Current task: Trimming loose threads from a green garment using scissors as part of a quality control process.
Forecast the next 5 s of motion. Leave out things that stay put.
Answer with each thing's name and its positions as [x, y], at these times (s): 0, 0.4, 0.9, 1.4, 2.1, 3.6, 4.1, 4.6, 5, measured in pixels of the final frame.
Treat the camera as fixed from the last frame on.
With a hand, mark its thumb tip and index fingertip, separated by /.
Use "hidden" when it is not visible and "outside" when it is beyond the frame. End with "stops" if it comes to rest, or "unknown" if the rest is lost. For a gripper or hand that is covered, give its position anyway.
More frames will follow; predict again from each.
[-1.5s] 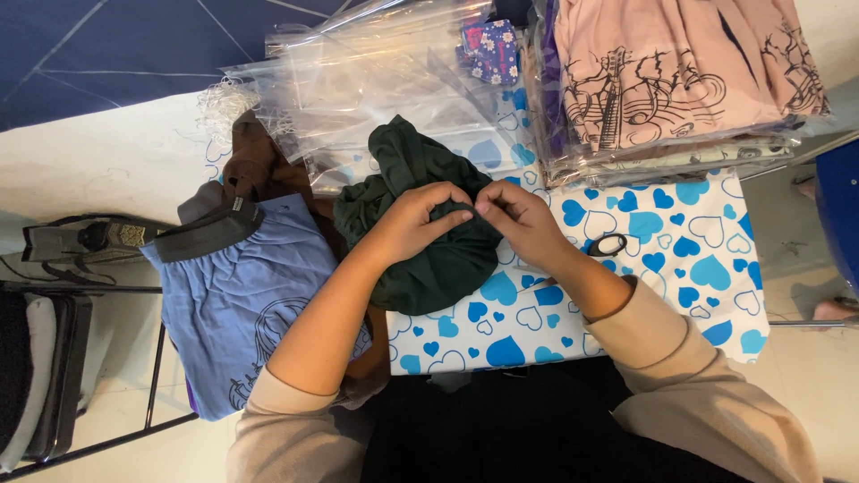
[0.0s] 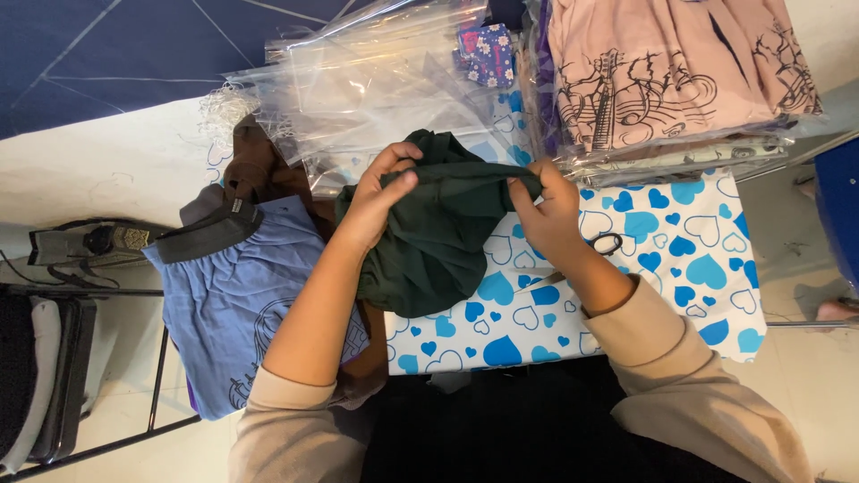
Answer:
left hand: [410, 172]/[415, 157] [384, 154]/[404, 149] [382, 151]/[402, 147] [382, 152]/[402, 147] [386, 153]/[403, 149] [449, 203]/[441, 185] [457, 206]/[459, 187] [452, 194]/[449, 196] [430, 178]/[435, 191]
right hand: [518, 171]/[520, 189] [529, 167]/[531, 184] [519, 172]/[521, 188] [520, 173]/[522, 189] [518, 174]/[521, 192] [498, 207]/[475, 187] [503, 198]/[511, 216] [522, 193]/[524, 206] [498, 184]/[490, 178]

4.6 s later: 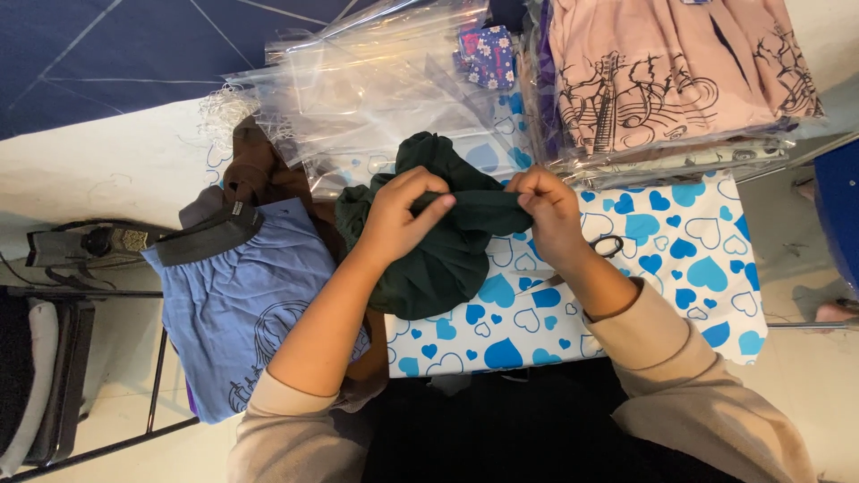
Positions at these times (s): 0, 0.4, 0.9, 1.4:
black-handled scissors: [582, 266] [582, 266] [580, 276] [545, 298]
left hand: [453, 196]/[449, 198] [430, 179]/[435, 193] [423, 170]/[429, 186] [403, 156]/[420, 169]
right hand: [522, 195]/[524, 207] [498, 186]/[491, 180] [622, 304]/[610, 269] [569, 326]/[551, 281]

